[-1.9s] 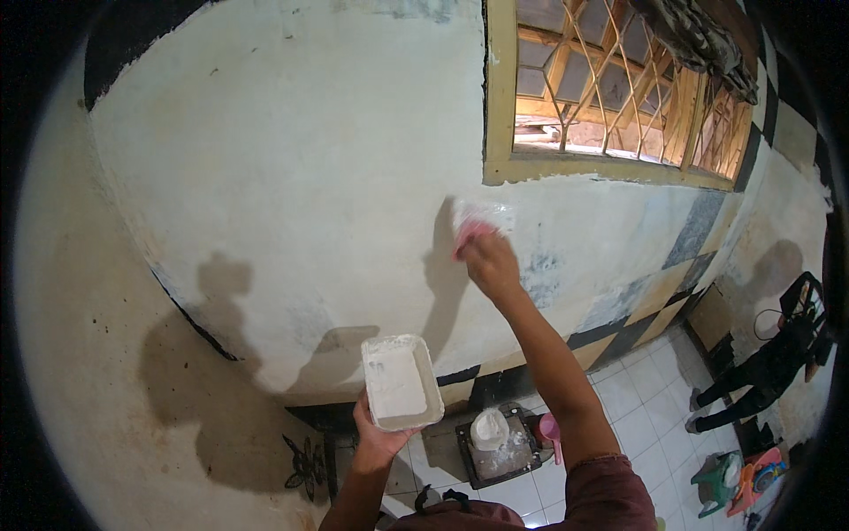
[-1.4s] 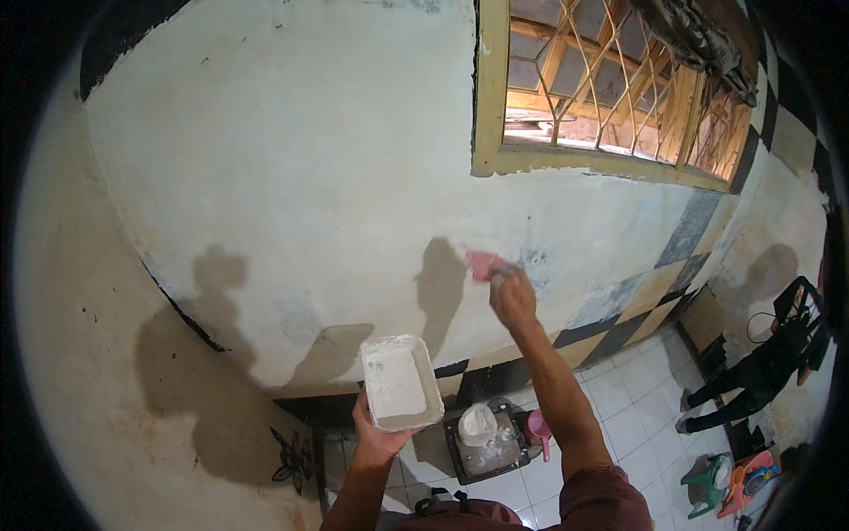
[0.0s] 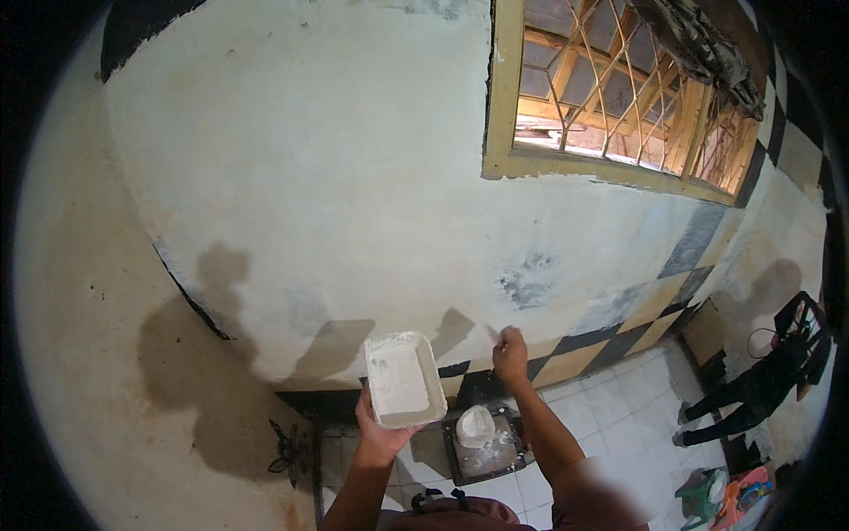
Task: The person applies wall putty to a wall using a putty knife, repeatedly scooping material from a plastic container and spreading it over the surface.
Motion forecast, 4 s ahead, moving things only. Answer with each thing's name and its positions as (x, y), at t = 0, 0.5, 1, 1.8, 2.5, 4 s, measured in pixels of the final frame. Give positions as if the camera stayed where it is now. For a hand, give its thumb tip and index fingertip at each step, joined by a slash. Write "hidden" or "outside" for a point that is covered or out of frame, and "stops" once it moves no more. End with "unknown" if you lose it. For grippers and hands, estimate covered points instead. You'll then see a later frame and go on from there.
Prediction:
white plastic putty container: (405, 380) (424, 376) (425, 378) (432, 379) stops
red putty knife: (495, 336) (466, 363) (449, 375) (443, 376) (456, 360) (467, 365)
left hand: (370, 381)/(402, 366) (394, 375)/(427, 359) stops
right hand: (496, 344)/(499, 332) (488, 353)/(482, 351) (461, 364)/(461, 364) (452, 362)/(451, 363) (471, 344)/(464, 343) (481, 349)/(475, 351)

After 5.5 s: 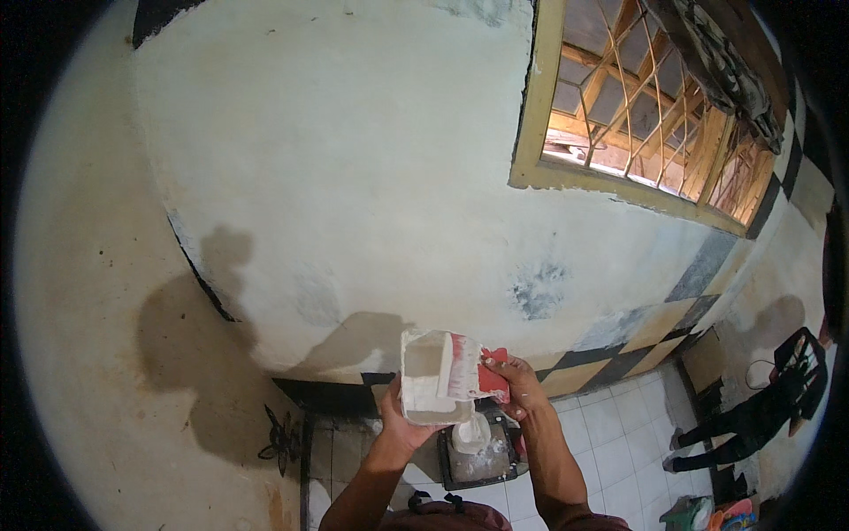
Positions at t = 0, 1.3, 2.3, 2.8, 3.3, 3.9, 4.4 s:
white plastic putty container: (435, 378) (373, 349) (347, 350) (323, 353) (320, 354) (340, 353) (352, 355)
red putty knife: (471, 369) (522, 7) (501, 1) outside outside outside (496, 45)
left hand: (404, 372)/(439, 361) (338, 345)/(369, 335) (312, 347)/(347, 333) (294, 353)/(321, 337) (290, 354)/(319, 340) (304, 355)/(340, 340) (318, 354)/(347, 338)
right hand: (489, 361)/(483, 360) (523, 21)/(531, 18) (494, 6)/(506, 11) outside (491, 3)/outside outside (498, 76)/(481, 45)

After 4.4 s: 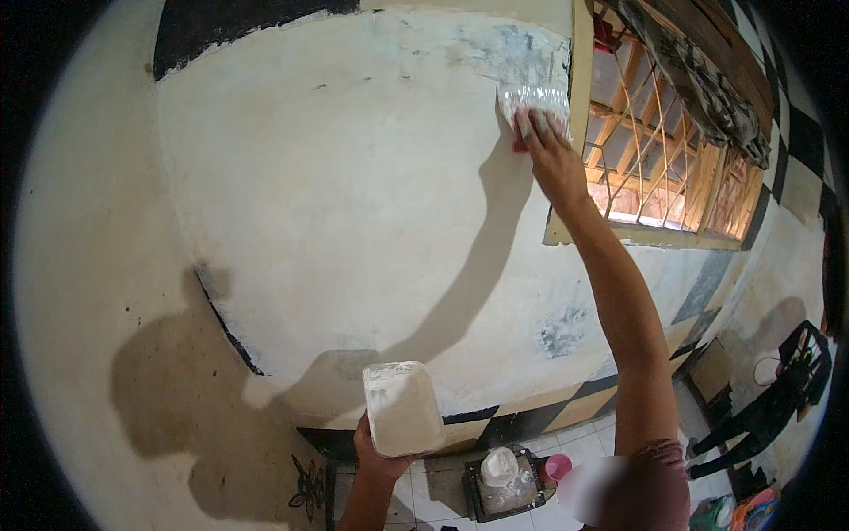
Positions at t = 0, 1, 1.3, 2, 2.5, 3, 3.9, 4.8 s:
white plastic putty container: (403, 409) (416, 410) (419, 410) (425, 411) (420, 408) (398, 407) (365, 409) (369, 412)
red putty knife: (533, 112) (451, 388) (438, 410) (436, 391) (450, 382) (537, 124) (417, 56) (471, 48)
left hand: (369, 411)/(396, 393) (388, 404)/(421, 390) (390, 403)/(425, 391) (387, 402)/(427, 395) (386, 399)/(421, 392) (364, 404)/(396, 393) (334, 409)/(361, 395) (334, 412)/(363, 396)
right hand: (534, 141)/(521, 112) (467, 370)/(460, 377) (444, 393)/(444, 402) (448, 374)/(439, 378) (467, 358)/(457, 368) (529, 136)/(542, 124) (421, 76)/(425, 62) (477, 61)/(473, 49)

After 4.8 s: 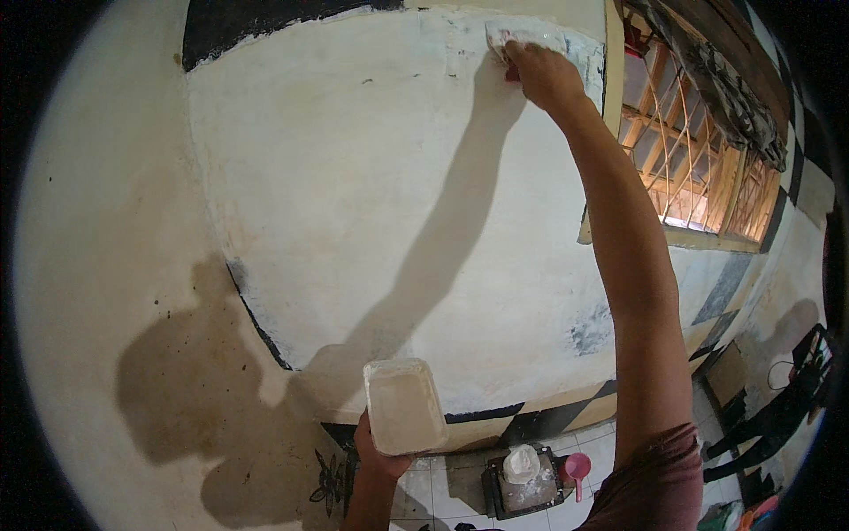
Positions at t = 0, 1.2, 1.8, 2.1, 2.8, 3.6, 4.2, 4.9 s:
white plastic putty container: (405, 406) (381, 413) (438, 400) (450, 400) (458, 405) (451, 398) (425, 401) (421, 403)
red putty knife: (509, 52) (411, 39) (473, 386) (480, 399) (470, 389) (499, 345) (560, 75) (570, 107)
left hand: (370, 406)/(399, 391) (348, 415)/(375, 396) (405, 396)/(436, 383) (420, 394)/(453, 383) (424, 396)/(462, 387) (416, 393)/(451, 381) (390, 403)/(418, 386) (386, 407)/(410, 393)
right hand: (515, 64)/(511, 53) (369, 51)/(372, 49) (488, 370)/(480, 374) (489, 387)/(482, 391) (478, 376)/(470, 377) (523, 338)/(511, 335) (551, 107)/(561, 88) (560, 135)/(569, 124)

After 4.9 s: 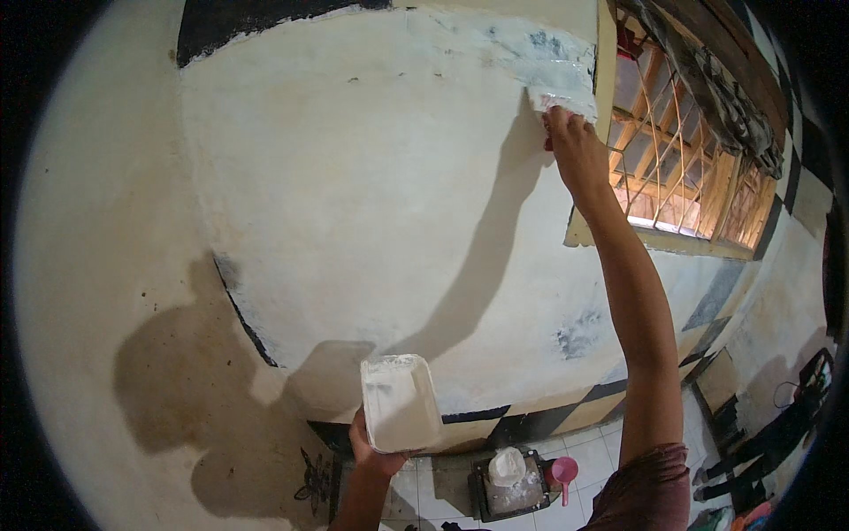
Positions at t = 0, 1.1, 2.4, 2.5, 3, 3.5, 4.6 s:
white plastic putty container: (401, 404) (413, 406) (427, 408) (426, 411) (427, 410) (427, 408) (421, 419)
red putty knife: (558, 108) (540, 65) (546, 100) (538, 170) (554, 113) (540, 152) (555, 62)
left hand: (366, 406)/(391, 393) (376, 407)/(405, 393) (388, 413)/(420, 396) (384, 413)/(421, 399) (387, 413)/(423, 399) (388, 414)/(420, 397) (380, 422)/(414, 405)
right hand: (548, 136)/(557, 126) (553, 84)/(550, 70) (540, 132)/(538, 113) (529, 203)/(529, 176) (561, 144)/(558, 128) (530, 185)/(534, 173) (560, 88)/(556, 75)

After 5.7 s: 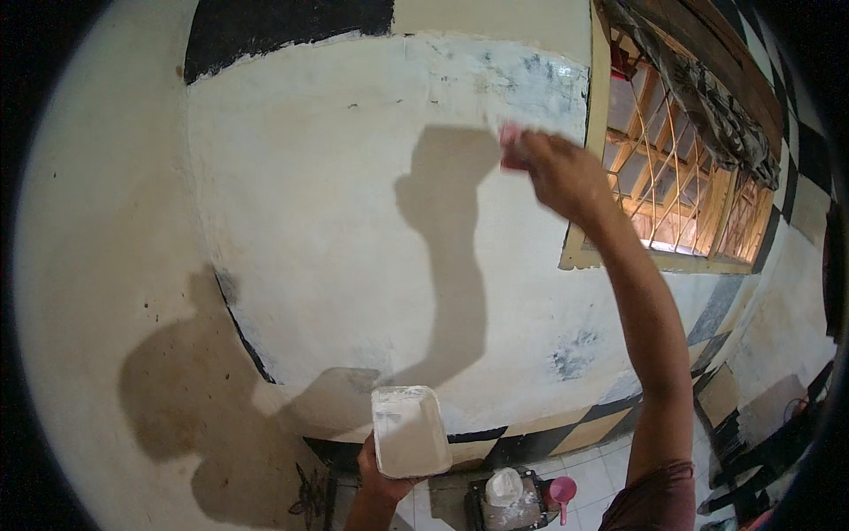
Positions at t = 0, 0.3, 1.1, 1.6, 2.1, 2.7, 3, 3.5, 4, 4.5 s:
white plastic putty container: (410, 431) (409, 431) (368, 429) (393, 422) (411, 423) (424, 426) (427, 425) (402, 427) (391, 424) (400, 426)
red putty knife: (511, 142) (498, 147) (316, 91) (501, 215) (524, 141) (542, 206) (601, 157) (404, 102) (491, 321) (430, 418)
left hand: (371, 431)/(406, 418) (371, 432)/(402, 418) (332, 430)/(363, 415) (352, 421)/(385, 410) (372, 423)/(404, 409) (385, 430)/(418, 416) (390, 427)/(417, 414) (370, 428)/(397, 414) (357, 426)/(383, 413) (364, 423)/(396, 413)
right hand: (536, 160)/(518, 142) (509, 159)/(495, 150) (340, 102)/(341, 86) (502, 229)/(491, 214) (527, 168)/(520, 152) (543, 220)/(540, 204) (592, 170)/(597, 168) (373, 107)/(383, 99) (505, 330)/(509, 320) (444, 413)/(442, 411)

